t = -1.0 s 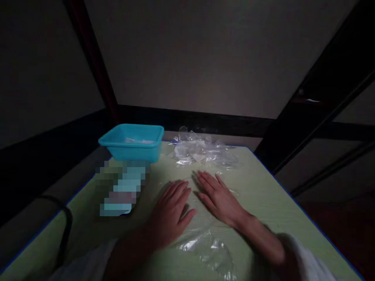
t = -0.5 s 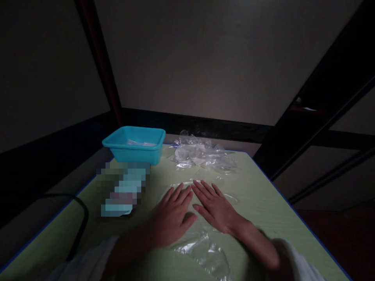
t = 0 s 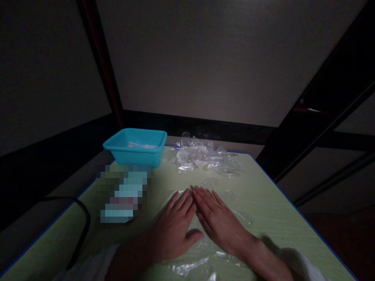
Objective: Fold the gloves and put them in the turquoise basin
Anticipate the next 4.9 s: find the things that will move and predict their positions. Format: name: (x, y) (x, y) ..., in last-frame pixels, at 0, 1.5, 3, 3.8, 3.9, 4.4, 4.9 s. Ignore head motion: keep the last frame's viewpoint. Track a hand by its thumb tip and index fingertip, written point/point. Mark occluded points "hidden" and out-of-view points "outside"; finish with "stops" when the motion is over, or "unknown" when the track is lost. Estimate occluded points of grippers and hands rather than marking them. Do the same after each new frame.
clear plastic glove: (202, 233) (200, 227) (202, 226) (201, 221) (201, 221) (201, 221) (200, 216)
left hand: (199, 235)/(200, 201) (193, 233)/(192, 201) (190, 224)/(192, 197) (192, 235)/(198, 205) (192, 225)/(197, 205) (192, 231)/(197, 220) (193, 231)/(195, 227)
right hand: (199, 213)/(192, 193) (206, 196)/(208, 179) (204, 201)/(201, 184) (201, 229)/(193, 197) (202, 233)/(192, 206) outside (232, 268)/outside

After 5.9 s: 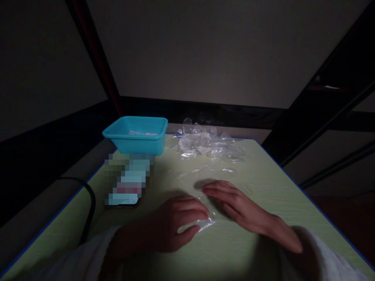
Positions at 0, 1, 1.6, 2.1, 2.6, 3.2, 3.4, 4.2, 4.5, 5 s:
left hand: (199, 227)/(211, 224) (201, 273)/(215, 221) (200, 273)/(214, 219) unknown
right hand: (217, 200)/(199, 195) (221, 218)/(195, 197) (218, 218)/(195, 198) stops

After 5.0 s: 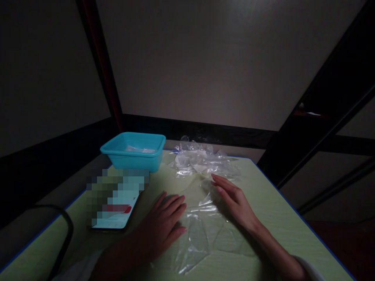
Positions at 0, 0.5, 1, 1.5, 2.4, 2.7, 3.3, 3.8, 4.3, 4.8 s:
clear plastic glove: (200, 222) (201, 223) (201, 221) (200, 224) (199, 224) (197, 221) (201, 194) (203, 225) (202, 236) (201, 238)
left hand: (183, 229)/(189, 209) (180, 227)/(188, 209) (181, 226)/(188, 208) (179, 221)/(184, 206) (163, 201)/(168, 202) (166, 197)/(167, 202) (172, 206)/(175, 213) (169, 231)/(179, 230) (172, 207)/(175, 196) (176, 215)/(179, 195)
right hand: (216, 187)/(208, 179) (216, 185)/(215, 183) (218, 188)/(219, 176) (220, 200)/(213, 188) (215, 188)/(217, 191) (218, 182)/(221, 187) (226, 215)/(225, 222) (250, 245)/(234, 237) (211, 207)/(206, 191) (212, 211)/(203, 200)

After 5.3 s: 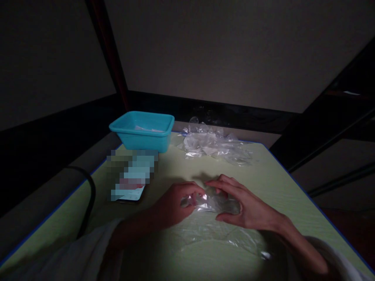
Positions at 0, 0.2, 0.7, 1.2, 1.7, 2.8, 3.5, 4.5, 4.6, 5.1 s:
clear plastic glove: (211, 219) (212, 219) (213, 213) (211, 202) (217, 205) (215, 212) (214, 212) (216, 212) (215, 211) (214, 205)
left hand: (193, 204)/(204, 201) (197, 206)/(215, 192) (198, 209)/(208, 171) (181, 184)/(185, 160) (203, 230)/(216, 204) (182, 183)/(188, 187) (175, 192)/(186, 185) (193, 210)/(201, 186) (191, 208)/(199, 185) (189, 197)/(197, 179)
right hand: (216, 216)/(204, 186) (209, 218)/(200, 180) (213, 195)/(212, 161) (221, 181)/(221, 155) (224, 184)/(221, 156) (227, 177)/(224, 160) (250, 190)/(226, 182) (231, 200)/(222, 173) (239, 184)/(230, 169) (237, 180)/(228, 174)

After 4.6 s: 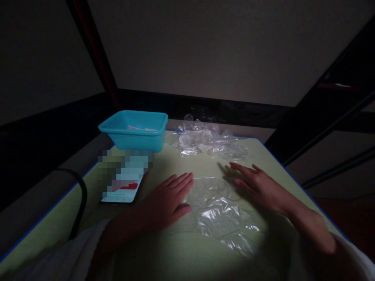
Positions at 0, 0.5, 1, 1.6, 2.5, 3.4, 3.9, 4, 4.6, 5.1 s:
clear plastic glove: (212, 209) (210, 203) (211, 202) (214, 199) (210, 202) (210, 204) (210, 204) (210, 204) (209, 201) (209, 201)
left hand: (188, 207)/(195, 183) (185, 196)/(192, 177) (185, 203)/(193, 180) (186, 203)/(193, 181) (187, 207)/(190, 179) (192, 252)/(209, 211) (187, 211)/(198, 202) (186, 206)/(196, 199) (187, 208)/(195, 207) (193, 224)/(205, 220)
right hand: (235, 181)/(226, 166) (233, 176)/(224, 171) (221, 172)/(224, 175) (238, 164)/(238, 158) (212, 207)/(206, 172) (242, 260)/(208, 190) (247, 261)/(253, 262) (255, 278)/(257, 275) (249, 256)/(249, 268) (251, 241)/(248, 257)

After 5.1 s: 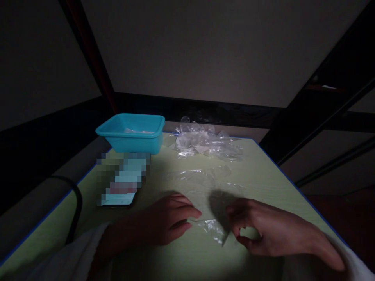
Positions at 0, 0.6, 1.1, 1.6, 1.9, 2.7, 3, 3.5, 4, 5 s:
clear plastic glove: (205, 200) (204, 195) (202, 194) (202, 193) (202, 193) (200, 194) (198, 198) (200, 212) (204, 217) (205, 220)
left hand: (190, 223)/(202, 219) (188, 222)/(200, 222) (187, 220)/(200, 218) (193, 246)/(207, 231) (191, 249)/(203, 228) (183, 212)/(191, 201) (190, 223)/(195, 213) (205, 273)/(217, 247) (205, 273)/(220, 252) (181, 197)/(189, 185)
right hand: (246, 238)/(243, 252) (228, 195)/(226, 199) (225, 188)/(221, 191) (223, 222)/(207, 208) (223, 242)/(203, 211) (229, 205)/(219, 202) (228, 196)/(218, 193) (221, 195)/(214, 179) (220, 188)/(211, 179) (229, 182)/(218, 176)

